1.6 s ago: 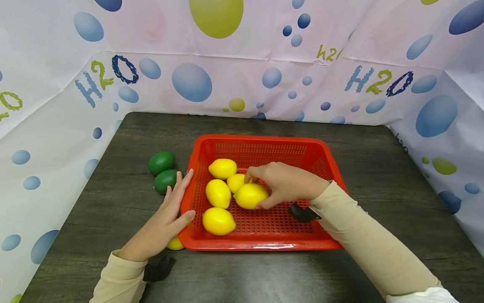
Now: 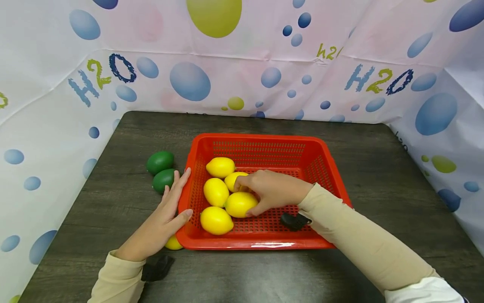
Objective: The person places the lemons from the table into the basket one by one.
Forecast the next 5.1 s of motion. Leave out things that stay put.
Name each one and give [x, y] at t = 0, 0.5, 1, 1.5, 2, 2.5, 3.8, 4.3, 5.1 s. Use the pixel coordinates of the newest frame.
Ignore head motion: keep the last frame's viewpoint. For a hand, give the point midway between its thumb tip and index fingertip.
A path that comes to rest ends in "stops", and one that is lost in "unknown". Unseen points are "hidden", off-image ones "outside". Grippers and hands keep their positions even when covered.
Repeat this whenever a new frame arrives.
right hand: [241, 207] [239, 209] [241, 198] [245, 193] [269, 174] [284, 170] [331, 176] [329, 182] [334, 180]

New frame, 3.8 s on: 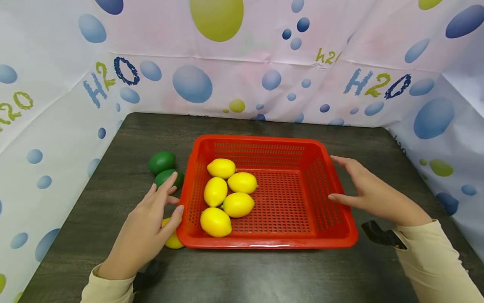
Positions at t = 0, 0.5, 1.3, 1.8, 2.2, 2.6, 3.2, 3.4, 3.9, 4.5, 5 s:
yellow lemon: [173, 236] [173, 236] [172, 233] [174, 234] [159, 234] [143, 205] [175, 182] [188, 177] [215, 163] [229, 157] [244, 156]
left hand: [179, 191] [175, 213] [178, 234] [181, 236] [159, 237] [141, 208] [169, 186] [181, 182] [208, 167] [222, 161] [237, 158]

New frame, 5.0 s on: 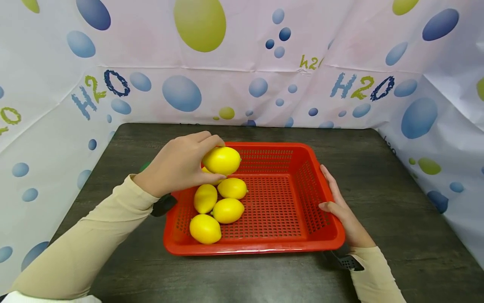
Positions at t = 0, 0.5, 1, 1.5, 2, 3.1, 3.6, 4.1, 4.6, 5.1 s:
yellow lemon: [222, 161] [234, 162] [243, 165] [250, 164] [256, 166] [268, 163] [274, 165] [275, 173] [280, 174] [280, 176]
left hand: [222, 164] [234, 164] [241, 167] [248, 166] [255, 168] [266, 164] [273, 164] [272, 174] [275, 177] [277, 177]

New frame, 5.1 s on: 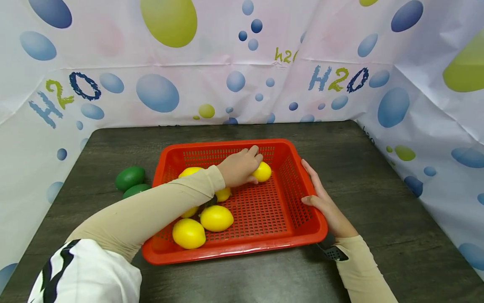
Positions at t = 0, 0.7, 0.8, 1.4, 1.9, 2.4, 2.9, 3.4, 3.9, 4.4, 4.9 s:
left hand: [259, 173] [259, 170] [259, 170] [259, 170] [258, 170] [247, 166] [237, 168] [232, 165] [228, 166] [219, 166] [202, 153]

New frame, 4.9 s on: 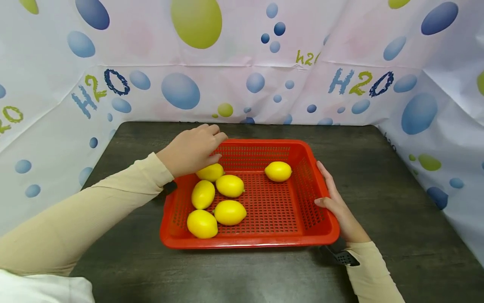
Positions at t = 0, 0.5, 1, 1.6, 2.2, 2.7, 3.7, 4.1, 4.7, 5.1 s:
left hand: [221, 150] [206, 148] [186, 138] [171, 161] [163, 177] [157, 185] [162, 186] [166, 186] [172, 184] [166, 182]

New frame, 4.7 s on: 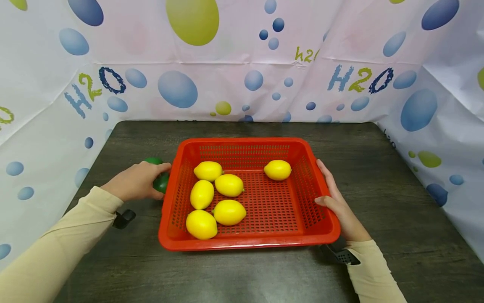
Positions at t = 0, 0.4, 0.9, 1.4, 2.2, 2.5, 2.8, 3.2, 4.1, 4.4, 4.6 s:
green lime: [162, 183] [159, 179] [152, 163] [154, 160] [169, 155] [178, 154] [192, 153] [208, 156] [230, 167] [234, 169] [238, 171]
left hand: [170, 184] [164, 182] [156, 165] [158, 164] [173, 159] [181, 157] [194, 156] [211, 162] [231, 170] [235, 172] [240, 175]

